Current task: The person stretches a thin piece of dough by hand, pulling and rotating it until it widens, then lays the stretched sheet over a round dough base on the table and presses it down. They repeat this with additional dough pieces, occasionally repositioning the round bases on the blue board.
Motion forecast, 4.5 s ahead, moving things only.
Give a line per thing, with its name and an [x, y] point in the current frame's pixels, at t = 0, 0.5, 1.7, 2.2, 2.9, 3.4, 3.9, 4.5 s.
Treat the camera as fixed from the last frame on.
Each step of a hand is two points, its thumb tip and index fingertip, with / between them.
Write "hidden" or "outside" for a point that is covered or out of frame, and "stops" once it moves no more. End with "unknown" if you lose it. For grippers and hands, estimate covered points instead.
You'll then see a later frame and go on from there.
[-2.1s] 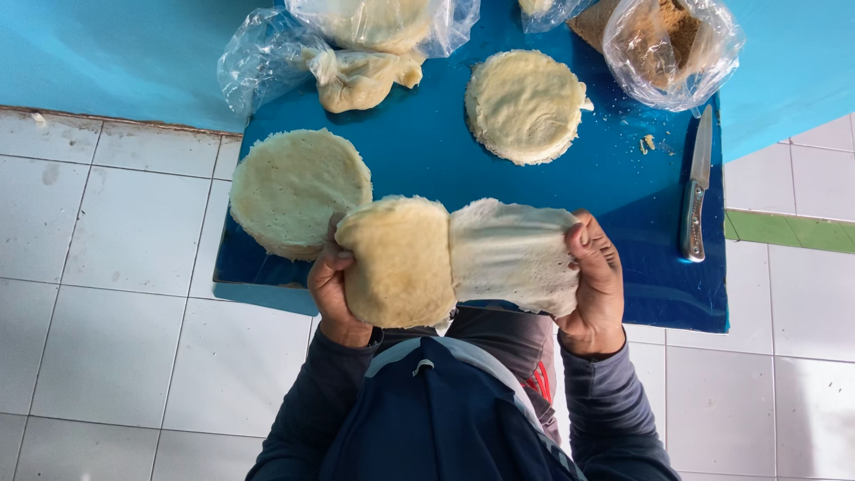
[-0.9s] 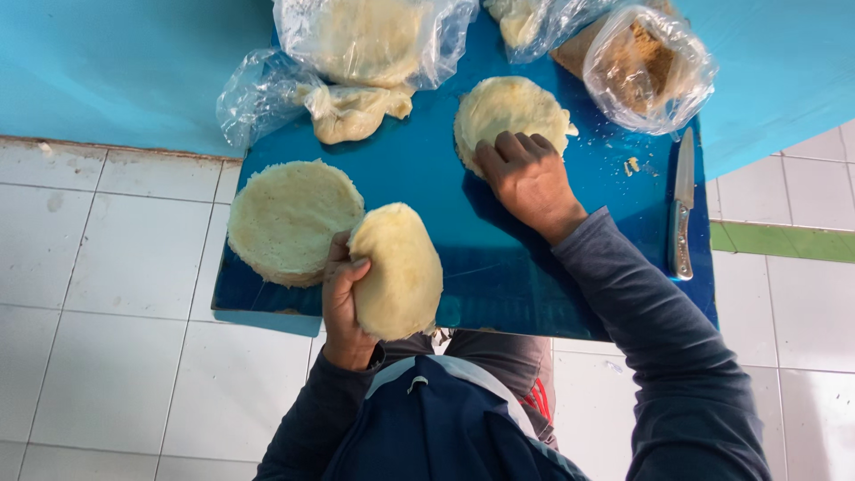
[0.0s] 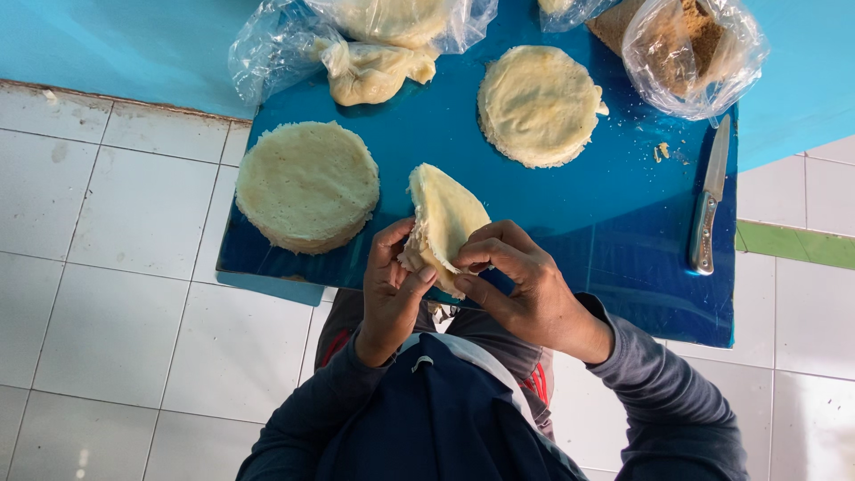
small stack of round dough wrappers: [445, 224] [448, 229] [448, 234] [450, 233] [443, 240] [451, 244] [464, 246] [450, 253]
left hand: [431, 269]/[415, 220] [446, 291]/[419, 228] [443, 290]/[419, 234] [446, 288]/[427, 246] [438, 273]/[409, 242] [444, 287]/[432, 262] [452, 296]/[443, 275] [433, 271]/[412, 240]
right hand: [455, 288]/[456, 265] [468, 290]/[463, 285] [471, 278]/[465, 276] [467, 283]/[475, 268] [490, 258]/[495, 249] [476, 278]/[482, 252] [475, 288]/[482, 255] [476, 284]/[469, 269]

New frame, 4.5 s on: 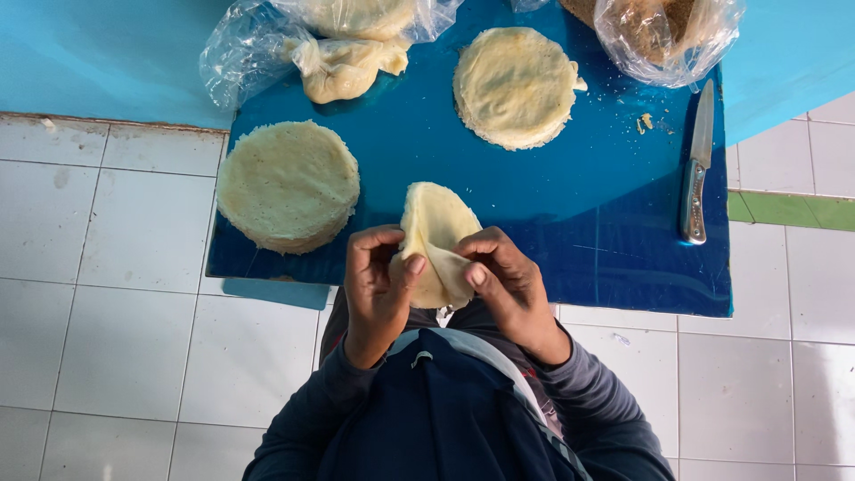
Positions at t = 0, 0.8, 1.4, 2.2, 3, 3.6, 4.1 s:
small stack of round dough wrappers: [438, 243] [435, 258] [413, 248] [380, 243] [397, 232] [407, 231] [431, 226]
thin round dough sheet: [454, 267] [476, 264] [486, 242] [489, 257] outside [518, 80] [515, 86]
left hand: [422, 262]/[400, 233] [434, 301]/[411, 240] [382, 259]/[376, 250] [321, 247]/[325, 233] [352, 248]/[349, 212] [347, 245]/[364, 212] [393, 252]/[404, 213]
right hand: [465, 272]/[458, 257] [468, 291]/[477, 247] [527, 243]/[525, 235] [541, 237]/[536, 228] [560, 38]/[552, 27] [508, 130]/[500, 112] [431, 312]/[436, 261]

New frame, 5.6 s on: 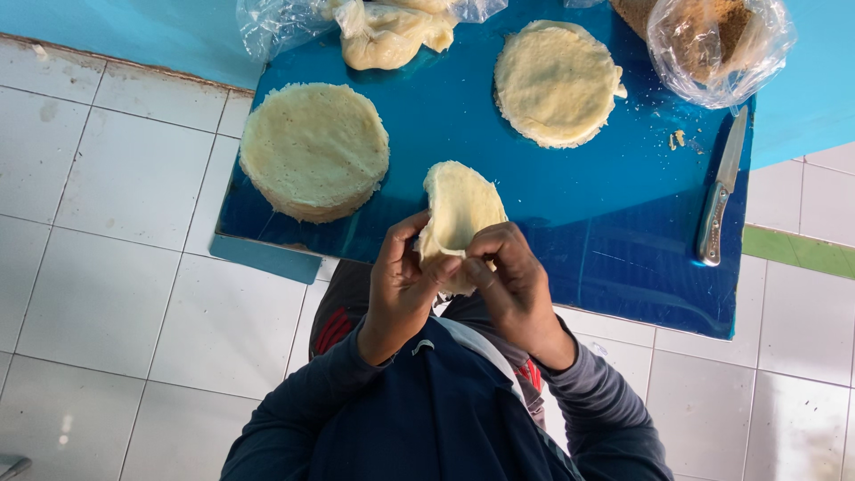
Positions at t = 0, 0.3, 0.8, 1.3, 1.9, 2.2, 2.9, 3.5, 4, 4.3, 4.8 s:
small stack of round dough wrappers: [462, 223] [466, 225] [454, 243] [446, 257] [405, 250] [409, 249] [407, 241] [412, 242] [445, 221] [466, 227] [468, 227]
thin round dough sheet: hidden [467, 255] [499, 245] [484, 253] [515, 239] [534, 241] [565, 57] [556, 78] stops
left hand: [450, 264]/[434, 218] [447, 255]/[439, 234] [439, 263]/[427, 248] [433, 251]/[435, 234] [360, 236]/[362, 216] [360, 229]/[362, 209] [369, 225]/[369, 202] [373, 227]/[371, 205] [404, 221]/[416, 195] [429, 241]/[435, 237] [441, 258]/[446, 247]
right hand: [476, 264]/[477, 262] [492, 252]/[487, 241] [526, 221]/[530, 222] [494, 237]/[499, 235] [593, 212]/[576, 216] [623, 205]/[609, 209] [548, 59]/[543, 45] [504, 110]/[512, 96] [466, 211]/[470, 184] [442, 306]/[473, 245] [470, 284]/[473, 266]

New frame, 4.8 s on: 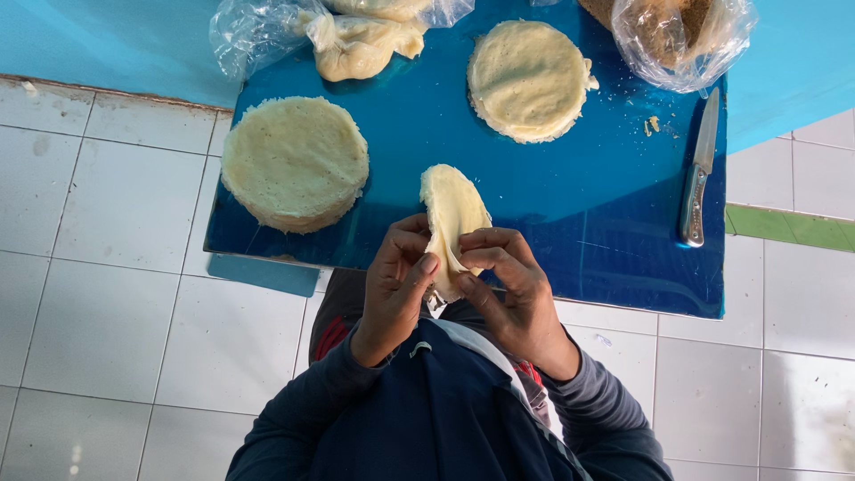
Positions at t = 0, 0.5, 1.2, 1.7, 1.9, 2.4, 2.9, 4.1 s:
small stack of round dough wrappers: [454, 227] [455, 227] [456, 229] [452, 238] [451, 238] [438, 246] [435, 249] [430, 247]
thin round dough sheet: hidden hidden hidden [461, 257] [457, 258] [460, 240] [471, 239] [648, 154]
left hand: [430, 259]/[435, 249] [447, 275]/[437, 251] [446, 282]/[431, 263] [429, 271]/[415, 258] [425, 268]/[419, 246] [438, 275]/[418, 216] [433, 255]/[406, 212] [413, 232]/[406, 183]
right hand: [460, 283]/[461, 265] [467, 282]/[458, 276] [454, 289]/[457, 269] [476, 255]/[485, 238] [457, 261]/[465, 243] [469, 230]/[476, 222] [475, 259]/[485, 229] [663, 115]/[658, 105]

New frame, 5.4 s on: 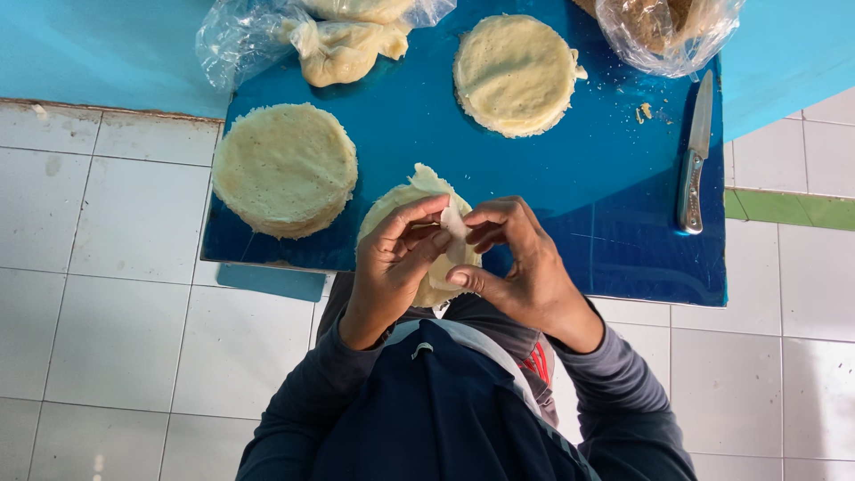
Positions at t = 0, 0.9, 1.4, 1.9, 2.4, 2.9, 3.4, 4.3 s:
thin round dough sheet: [449, 238] [448, 270] [405, 327] [482, 236] [455, 241] [462, 277] [456, 266] [454, 259]
left hand: [444, 239]/[445, 199] [404, 273]/[422, 252] [391, 277]/[401, 268] [420, 256]/[430, 208] [440, 271]/[435, 254] [447, 278]/[455, 275] [483, 311]/[481, 296] [439, 283]/[422, 277]
right hand: [454, 276]/[470, 220] [489, 225]/[491, 180] [462, 289]/[448, 270] [515, 200]/[507, 194] [490, 206]/[485, 189] [471, 278]/[474, 260] [487, 301]/[492, 286] [499, 273]/[502, 262]

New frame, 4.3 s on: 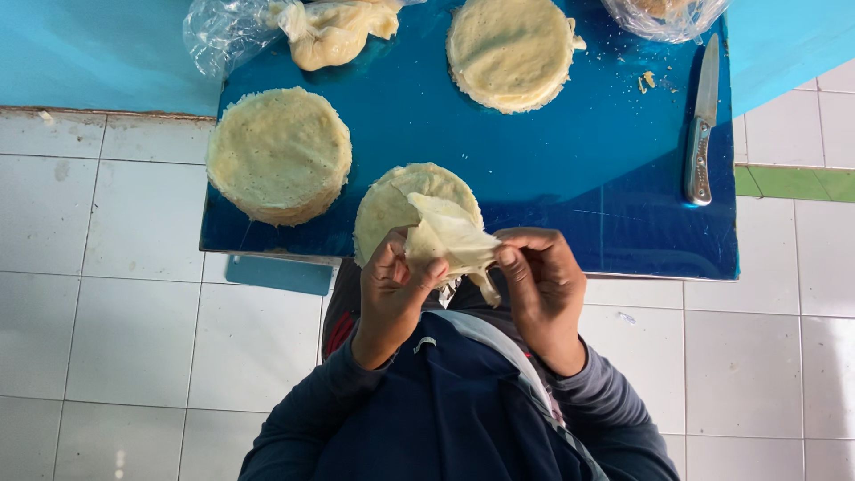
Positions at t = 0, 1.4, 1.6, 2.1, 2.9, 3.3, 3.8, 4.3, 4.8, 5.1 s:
thin round dough sheet: [454, 242] [464, 256] [455, 236] [453, 234] [470, 229] [473, 219] [477, 190] [477, 212] [523, 237] [550, 259]
thin round dough sheet: hidden hidden hidden hidden hidden hidden hidden [413, 230] [406, 268] [406, 292]
left hand: [440, 267]/[423, 261] [464, 274]/[448, 254] [446, 248]/[427, 232] [448, 237]/[420, 211] [481, 275]/[457, 222] [407, 231]/[433, 195] [454, 241]/[471, 228] [387, 231]/[405, 211] [357, 243]/[365, 243] [370, 275]/[375, 273]
right hand: [500, 254]/[503, 243] [476, 302]/[467, 239] [483, 273]/[480, 230] [460, 247]/[457, 224] [470, 206]/[475, 196] [486, 166]/[484, 170] [494, 142]/[492, 147] [489, 170]/[492, 170] [554, 206]/[551, 199] [599, 248]/[588, 234]

